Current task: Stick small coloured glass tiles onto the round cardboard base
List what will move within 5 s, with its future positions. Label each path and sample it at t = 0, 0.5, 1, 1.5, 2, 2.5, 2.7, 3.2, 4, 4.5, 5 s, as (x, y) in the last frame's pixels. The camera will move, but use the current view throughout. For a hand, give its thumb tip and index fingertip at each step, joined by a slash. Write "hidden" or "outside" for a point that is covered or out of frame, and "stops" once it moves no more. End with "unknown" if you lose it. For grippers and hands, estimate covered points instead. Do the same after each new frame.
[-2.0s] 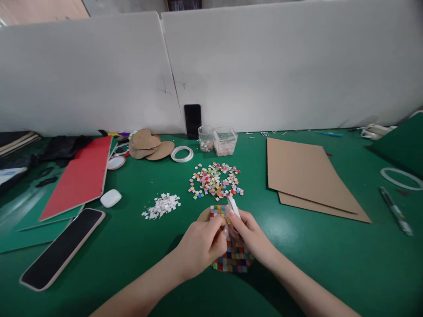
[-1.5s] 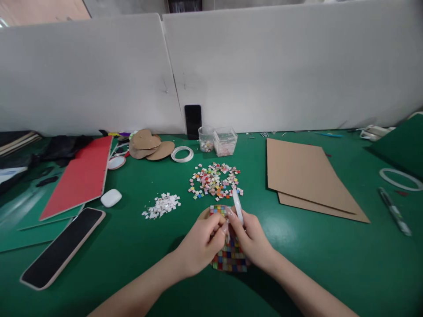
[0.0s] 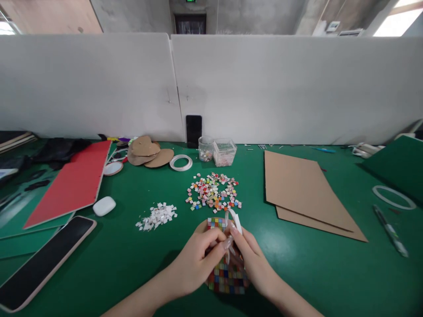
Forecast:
small coloured glass tile: (229, 241) (226, 242) (229, 240) hidden hidden hidden hidden hidden hidden hidden (220, 242)
white tape backing scrap: hidden hidden hidden hidden hidden hidden (225, 238) (192, 202) (162, 207) hidden hidden
left hand: (227, 243)/(222, 259) (229, 238)/(218, 257) (229, 243)/(224, 258) (226, 244)/(224, 255) (222, 241)/(219, 255) (221, 243)/(218, 253) (220, 241)/(218, 252) (192, 208)/(191, 214) (164, 205)/(165, 208) (163, 196)/(166, 200) (223, 238)/(219, 251)
right hand: (232, 226)/(220, 236) (229, 227)/(221, 244) (231, 226)/(221, 241) (227, 229)/(226, 247) (223, 233)/(221, 246) (224, 229)/(223, 244) (227, 224)/(225, 241) (230, 222)/(232, 243) (233, 217)/(238, 242) (229, 221)/(236, 240) (218, 244)/(231, 252)

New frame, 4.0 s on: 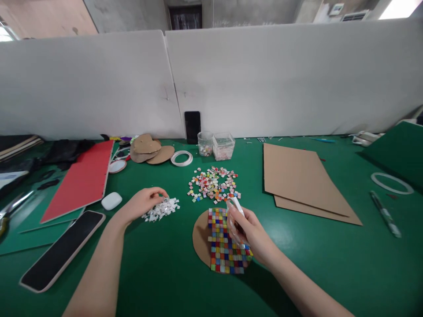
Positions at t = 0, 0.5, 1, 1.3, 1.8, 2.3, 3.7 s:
white double-sided tape roll: (236, 212) (238, 212) (237, 216) (233, 219) (235, 213) (233, 208) (237, 203)
small coloured glass tile: hidden hidden (219, 228) (221, 226) (213, 215) (210, 211) (212, 210)
left hand: (166, 197)/(167, 200) (165, 189)/(169, 193) (221, 223)/(219, 236) (221, 225)/(218, 238) (213, 216)/(208, 230) (208, 225)/(206, 234) (207, 224)/(207, 226)
right hand: (230, 204)/(236, 227) (227, 208)/(234, 225) (217, 229)/(230, 236) (214, 234)/(224, 239) (233, 210)/(238, 228) (228, 206)/(235, 218) (225, 206)/(234, 218)

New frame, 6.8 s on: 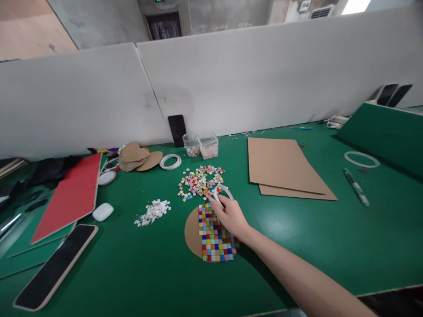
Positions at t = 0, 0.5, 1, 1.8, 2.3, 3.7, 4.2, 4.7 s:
white double-sided tape roll: (223, 196) (224, 196) (223, 196) (220, 199) (229, 191) (245, 189) (250, 186) (252, 184)
right hand: (212, 199)/(221, 211) (212, 200)/(222, 211) (211, 199)/(222, 210) (208, 202)/(218, 214) (222, 189)/(226, 201) (225, 182)/(225, 181) (231, 177)/(230, 178) (228, 182)/(229, 181)

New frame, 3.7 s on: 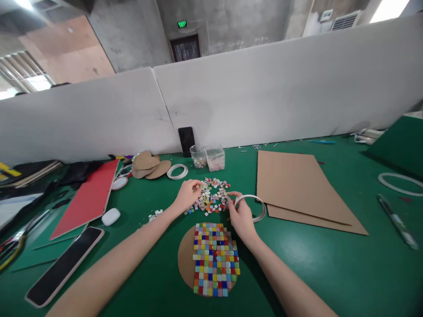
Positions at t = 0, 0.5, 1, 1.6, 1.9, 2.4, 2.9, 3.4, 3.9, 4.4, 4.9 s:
white double-sided tape roll: (250, 208) (255, 204) (257, 202) (256, 200) (253, 197) (253, 201) (257, 201) (257, 203) stops
left hand: (200, 187)/(203, 187) (203, 193)/(205, 190) (173, 215)/(178, 208) (169, 216)/(173, 209) (170, 216)/(174, 207) (169, 215)/(173, 206) (171, 213)/(171, 206) (185, 217)/(184, 211) (190, 214)/(190, 211) (189, 213)/(186, 219) (183, 210)/(185, 208)
right hand: (228, 197)/(228, 196) (234, 192)/(234, 193) (231, 198)/(234, 196) (233, 204)/(230, 196) (231, 200)/(229, 194) (232, 191)/(232, 191) stops

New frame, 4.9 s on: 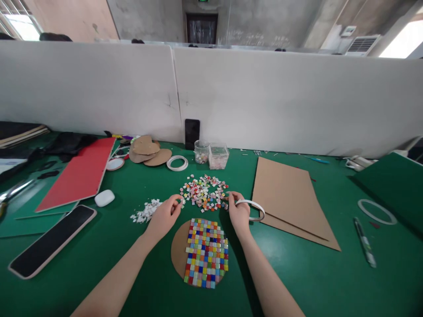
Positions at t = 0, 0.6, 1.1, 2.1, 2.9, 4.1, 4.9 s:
white double-sided tape roll: (250, 210) (250, 211) (249, 209) (250, 210) (250, 209) (242, 213) (232, 209)
left hand: (181, 205)/(183, 202) (183, 203)/(188, 198) (180, 203)/(185, 193) (180, 202)/(181, 193) (207, 206)/(204, 208) (199, 195)/(200, 196) (203, 202)/(205, 194)
right hand: (231, 193)/(229, 194) (229, 196)/(227, 196) (229, 196)/(226, 196) (228, 197)/(227, 196) (227, 198)/(227, 196) (216, 206)/(218, 207) (209, 214)/(215, 212)

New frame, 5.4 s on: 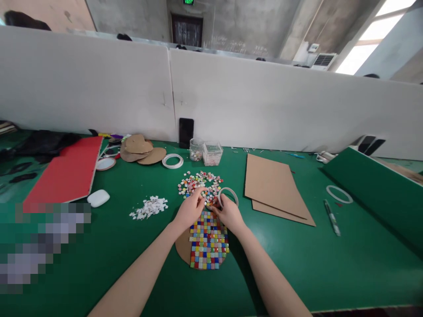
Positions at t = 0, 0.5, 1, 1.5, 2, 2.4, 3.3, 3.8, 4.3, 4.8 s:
white double-sided tape roll: (228, 199) (229, 200) (231, 199) (236, 200) (228, 194) (220, 192) (218, 192) (221, 193) stops
small coloured glass tile: (202, 194) (205, 193) (194, 186) (196, 189) (193, 187) (193, 188) (202, 193) hidden hidden hidden
left hand: (205, 198)/(209, 190) (205, 198)/(209, 193) (194, 186)/(196, 183) (195, 185)/(199, 187) (192, 185)/(195, 188) (191, 186)/(196, 188) (204, 193)/(204, 198) (204, 191)/(209, 199) (215, 200)/(216, 208) (217, 204)/(217, 212)
right hand: (211, 206)/(217, 206) (213, 205)/(219, 207) (216, 200)/(220, 206) (221, 195)/(219, 200) (212, 191)/(213, 188) (205, 191)/(205, 186) (204, 195)/(201, 188) (207, 190)/(205, 186) stops

